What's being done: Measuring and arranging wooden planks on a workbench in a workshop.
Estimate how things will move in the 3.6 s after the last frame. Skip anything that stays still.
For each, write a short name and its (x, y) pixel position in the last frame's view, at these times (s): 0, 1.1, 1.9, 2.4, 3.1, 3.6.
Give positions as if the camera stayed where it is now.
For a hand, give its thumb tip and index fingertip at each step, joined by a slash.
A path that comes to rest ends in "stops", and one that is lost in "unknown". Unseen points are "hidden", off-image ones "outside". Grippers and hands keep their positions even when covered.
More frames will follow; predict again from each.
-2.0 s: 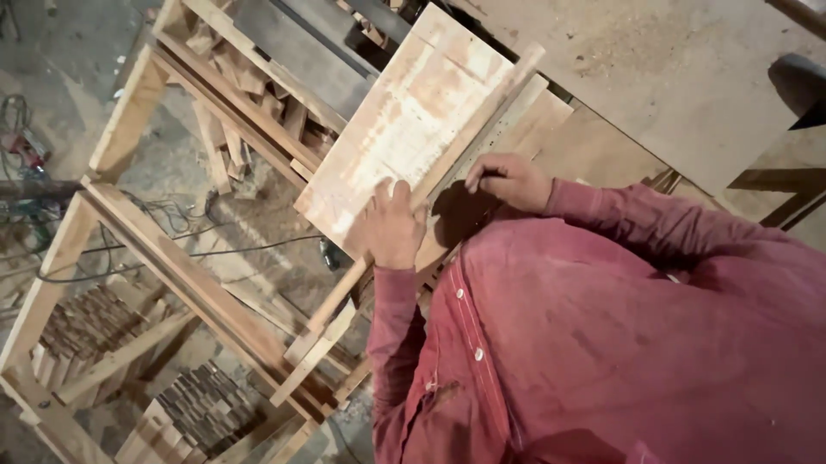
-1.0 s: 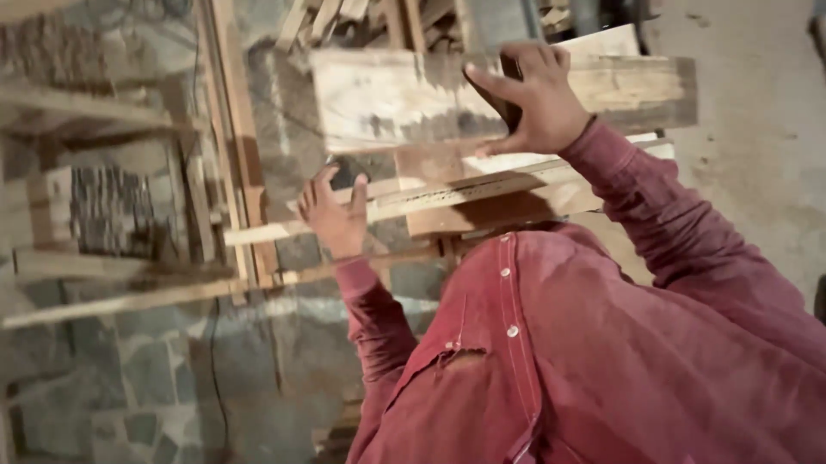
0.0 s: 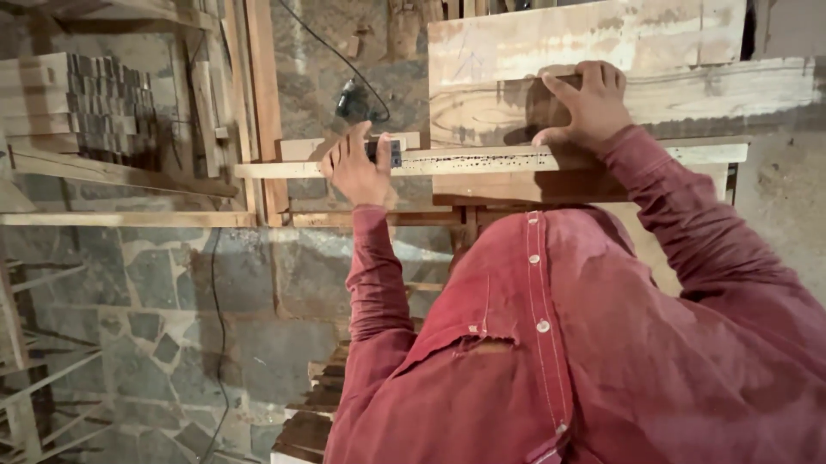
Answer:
dark-stained wooden plank: (619, 102) (610, 101) (624, 89) (600, 72) (541, 177) (502, 206)
wooden saw sled with long fence: (568, 126) (588, 73) (590, 58) (576, 46) (522, 144) (522, 144)
hinged wooden stop block: (381, 150) (417, 157) stops
left hand: (386, 133)/(366, 121) (535, 178)/(554, 88) (555, 162)/(572, 77) (551, 145)/(557, 58) (509, 212)/(507, 157) (504, 208)/(518, 189)
right hand: (534, 147)/(548, 79) (558, 128)/(602, 66) (616, 87)/(615, 79) (586, 61)/(621, 26) (549, 182)/(557, 160) (518, 241)/(516, 218)

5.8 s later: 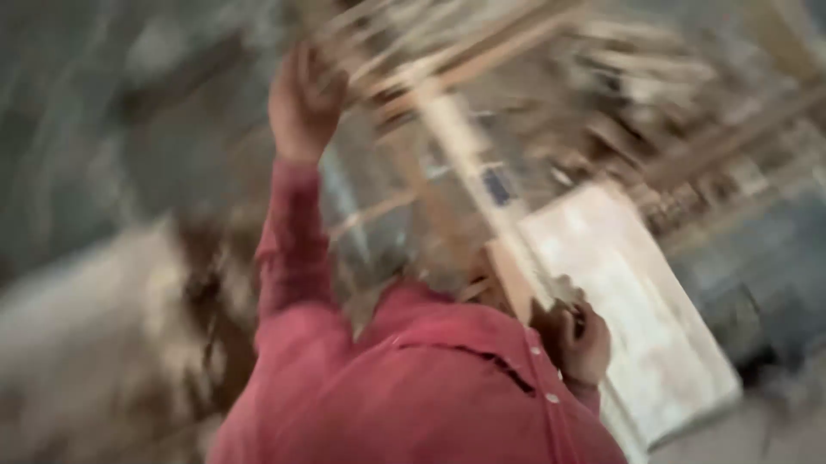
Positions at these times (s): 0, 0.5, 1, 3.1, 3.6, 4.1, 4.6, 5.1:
pale wide wooden plank: hidden (122, 295) (99, 362) (555, 208) (627, 227) (589, 316) (564, 334) (650, 298)
right hand: (562, 313)/(574, 304) (543, 332)/(570, 313) (549, 319)/(563, 301) (753, 284)/(693, 253) (766, 346)/(739, 316) (738, 378)/(743, 374) (734, 403)/(734, 403) (741, 417)/(736, 390)

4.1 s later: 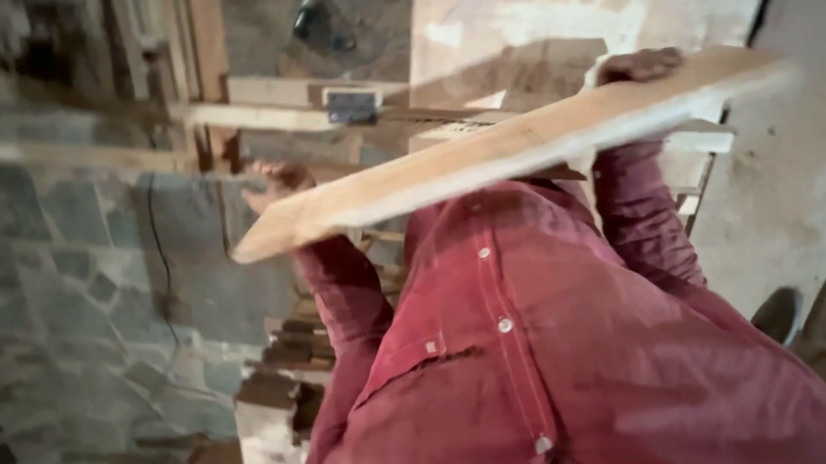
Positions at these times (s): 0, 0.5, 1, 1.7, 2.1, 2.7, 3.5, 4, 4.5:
pale wide wooden plank: (503, 152) (523, 162) (509, 108) (521, 71) (515, 52) (524, 44) (536, 73) (547, 70) (552, 53)
hinged wooden stop block: (351, 103) (351, 103) (351, 103) (351, 103) (351, 103) (348, 90) (344, 97) (375, 91) (375, 91)
left hand: (241, 189)/(250, 167) (238, 175)/(252, 150) (215, 150)/(260, 116) outside/(296, 20) (303, 11)/(297, 25) (366, 106)/(315, 65) (342, 105)/(309, 78) (504, 79)/outside (517, 53)/(500, 5)
right hand: (684, 59)/(680, 56) (713, 71)/(709, 77) (704, 107)/(685, 80) (638, 141)/(632, 118) (584, 107)/(572, 67) (488, 47)/outside (533, 62)/(572, 3) (546, 67)/(587, 14) (644, 37)/(745, 30)

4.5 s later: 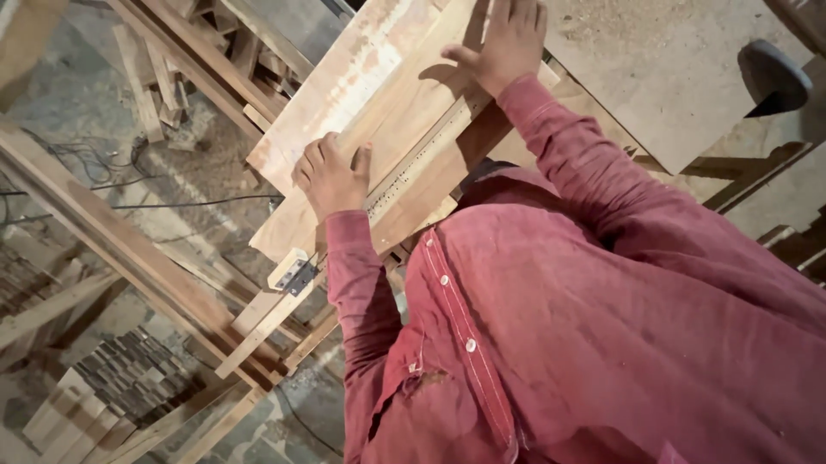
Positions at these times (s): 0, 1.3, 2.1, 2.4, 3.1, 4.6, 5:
pale wide wooden plank: (394, 122) (387, 124) (387, 105) (388, 102) (393, 115) (209, 167) (417, 136)
wooden saw sled with long fence: (374, 103) (378, 106) (379, 87) (381, 78) (391, 96) (345, 228) (345, 228)
hinged wooden stop block: (292, 271) (292, 271) (292, 271) (292, 271) (292, 271) (292, 271) (313, 285)
left hand: (369, 149)/(333, 136) (401, 174)/(337, 130) (409, 178)/(355, 122) (407, 175)/(354, 115) (413, 177)/(366, 119) (416, 166)/(413, 149) (321, 289)/(283, 293)
right hand: (444, 51)/outside (400, 129)/(395, 99) (402, 95)/(394, 80) (402, 88)/(394, 72) (420, 111)/(405, 88) (353, 199)/(345, 80) (413, 185)/(364, 152)

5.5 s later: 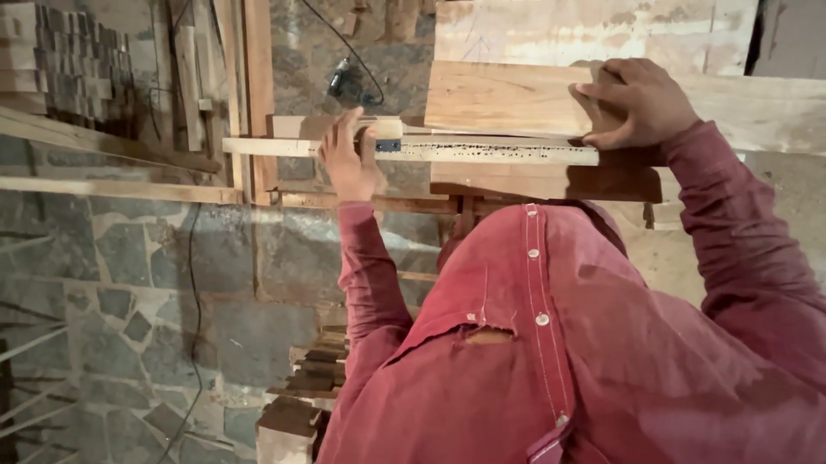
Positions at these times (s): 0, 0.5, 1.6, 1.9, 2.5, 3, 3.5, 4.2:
pale wide wooden plank: (639, 107) (635, 106) (625, 95) (620, 88) (633, 85) (640, 78) (619, 97) (618, 245)
wooden saw sled with long fence: (574, 84) (574, 84) (574, 84) (694, 58) (691, 72) (686, 74) (663, 101) (662, 220)
left hand: (371, 131)/(359, 110) (380, 113)/(373, 106) (530, 154)/(520, 70) (561, 161)/(583, 69) (564, 155)/(591, 72) (572, 152)/(603, 66) (580, 172)/(609, 79) (580, 260)/(604, 227)
right hand: (589, 142)/(581, 86) (587, 132)/(576, 90) (583, 111)/(581, 85) (578, 112)/(612, 67) (619, 80)/(624, 64) (635, 90)/(641, 71) (605, 102)/(634, 49) (602, 260)/(619, 244)

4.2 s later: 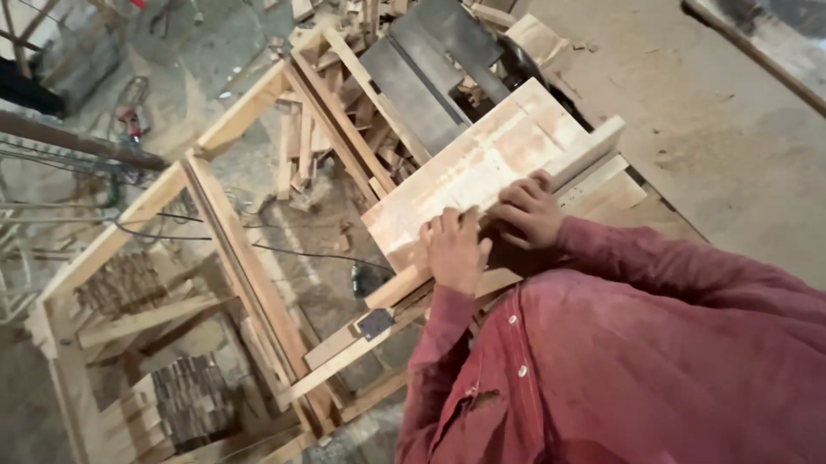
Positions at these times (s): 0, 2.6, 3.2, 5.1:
pale wide wooden plank: (497, 213) hidden (365, 164) hidden
left hand: (487, 240)/(474, 206) outside (335, 145)/(319, 132) unknown
right hand: (498, 230)/(492, 210) (523, 216)/(508, 186) (447, 253)/(432, 225) (456, 191)/(450, 186)

